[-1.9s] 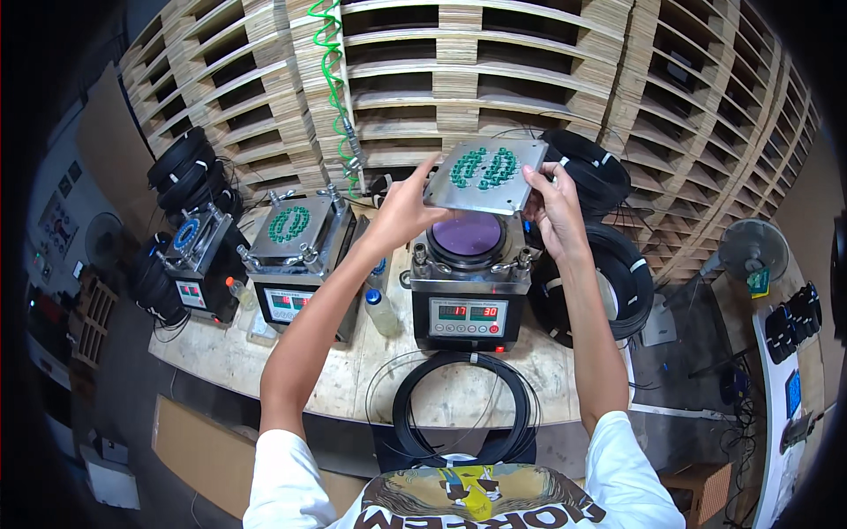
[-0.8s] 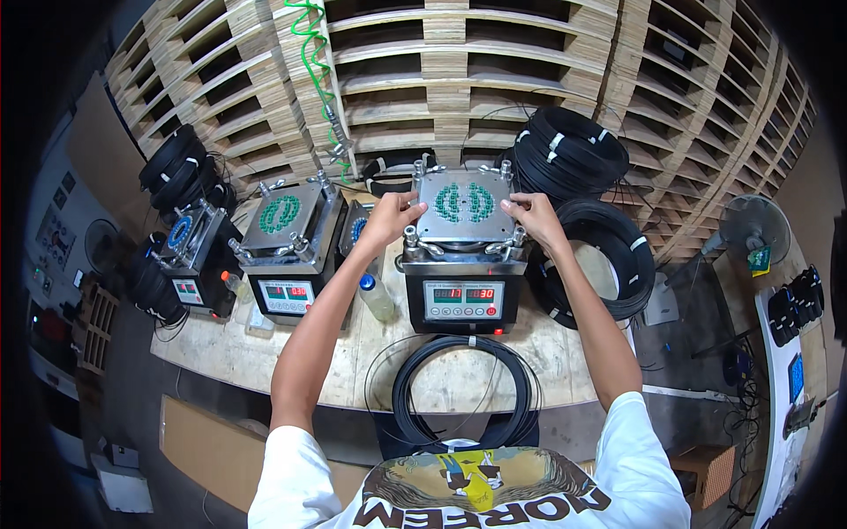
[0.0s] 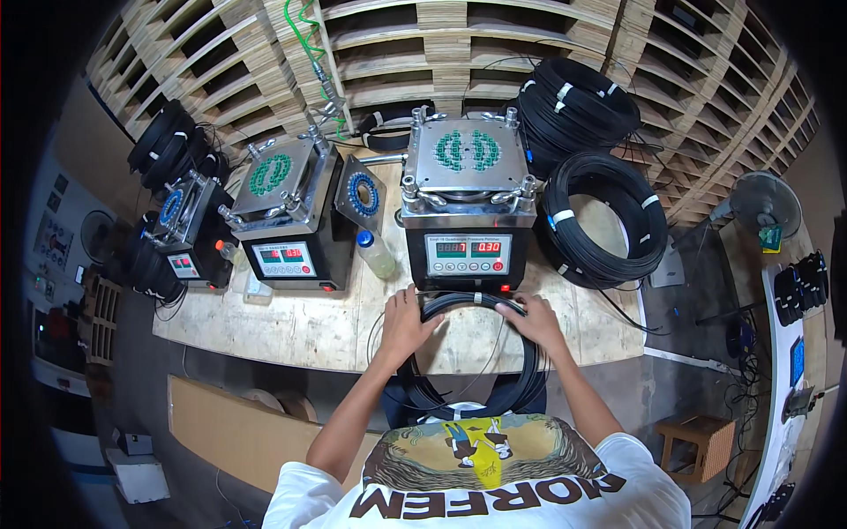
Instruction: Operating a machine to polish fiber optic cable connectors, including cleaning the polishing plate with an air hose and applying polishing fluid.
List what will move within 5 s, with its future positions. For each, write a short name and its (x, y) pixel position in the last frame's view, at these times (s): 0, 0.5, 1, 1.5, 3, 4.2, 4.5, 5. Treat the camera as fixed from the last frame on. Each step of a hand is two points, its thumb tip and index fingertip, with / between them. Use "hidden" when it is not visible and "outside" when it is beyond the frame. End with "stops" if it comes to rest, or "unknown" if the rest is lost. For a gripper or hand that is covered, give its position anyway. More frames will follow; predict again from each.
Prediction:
coiled black fiber cable with blue connectors: (470, 353) (471, 367) (418, 373) (223, 270) (232, 233) (236, 214) stops
left hand: (437, 311)/(411, 287) (433, 326)/(422, 314) (370, 295)/(350, 279) (206, 184)/(206, 178) (228, 134)/(241, 124) (266, 150)/(271, 146) stops
right hand: (501, 306)/(514, 301) (511, 330)/(516, 305) (481, 283)/(467, 243) (291, 181)/(271, 146) (299, 95)/(300, 86) (303, 148)/(303, 143) stops

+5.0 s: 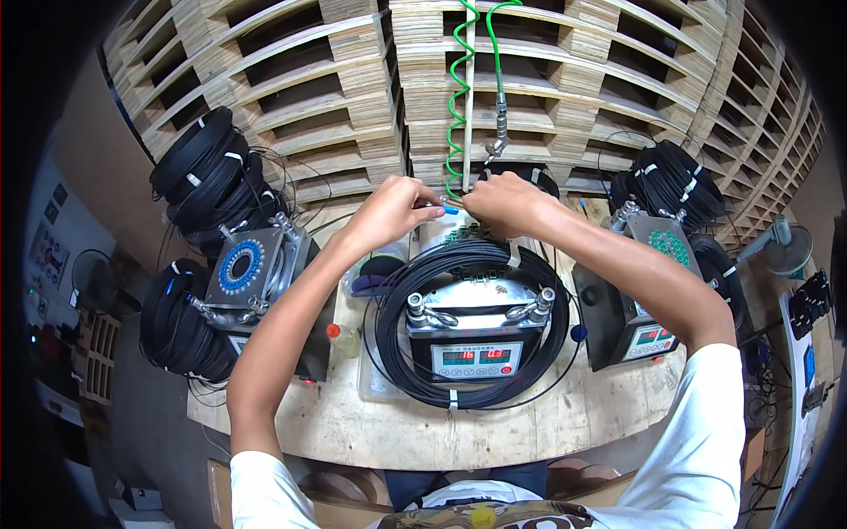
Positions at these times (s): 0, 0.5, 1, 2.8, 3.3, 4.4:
left hand: (444, 212)/(442, 204) (443, 210)/(443, 200) (449, 220)/(449, 214) (491, 207)/(489, 212) (489, 215)/(498, 216) (437, 173)/(447, 179)
right hand: (492, 222)/(489, 215) (490, 230)/(488, 219) (492, 233)/(489, 221) (512, 182)/(519, 191) (524, 190)/(516, 185) (510, 223)/(527, 176)

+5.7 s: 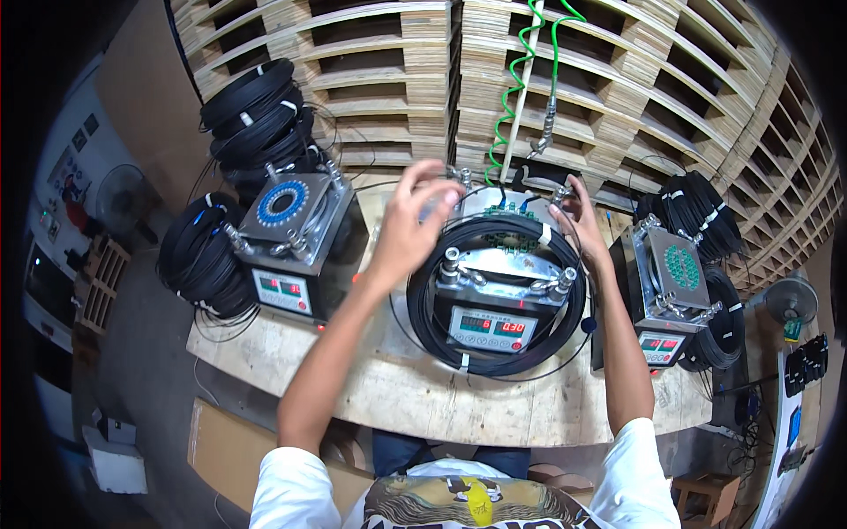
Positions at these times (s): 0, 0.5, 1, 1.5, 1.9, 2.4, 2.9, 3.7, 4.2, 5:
left hand: (455, 207)/(459, 195) (450, 286)/(443, 281) (434, 283)/(430, 263) (433, 279)/(423, 274) (425, 276)/(418, 274) (424, 274)/(414, 276) (425, 273)/(416, 275) (429, 271)/(420, 273) (427, 272)/(420, 271) (410, 310)/(404, 297)
right hand: (550, 210)/(568, 177) (597, 264)/(605, 238) (544, 299)/(543, 275) (530, 304)/(536, 276) (554, 304)/(561, 301) (575, 289)/(576, 293) (572, 291)/(574, 293) (509, 345)/(531, 311) (514, 346)/(534, 309) (565, 328)/(582, 313)

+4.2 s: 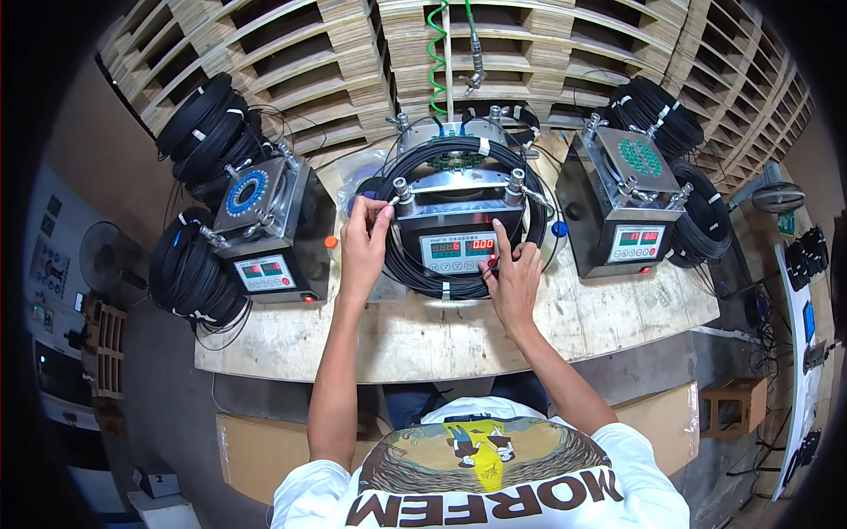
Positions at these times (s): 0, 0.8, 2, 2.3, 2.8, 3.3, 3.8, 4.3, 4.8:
left hand: (390, 207)/(385, 210) (385, 251)/(378, 241) (393, 217)/(374, 195) (380, 204)/(379, 189) (389, 209)/(380, 199) (389, 108)/(388, 122) (389, 118)/(388, 121) (394, 104)/(393, 125) (405, 110)/(406, 133)
right hand: (495, 266)/(503, 222) (539, 236)/(552, 218) (546, 219)/(557, 182) (534, 221)/(549, 182) (532, 197)/(537, 195) (515, 105)/(508, 104) (500, 106)/(496, 102) (504, 88)/(505, 98) (509, 103)/(503, 117)

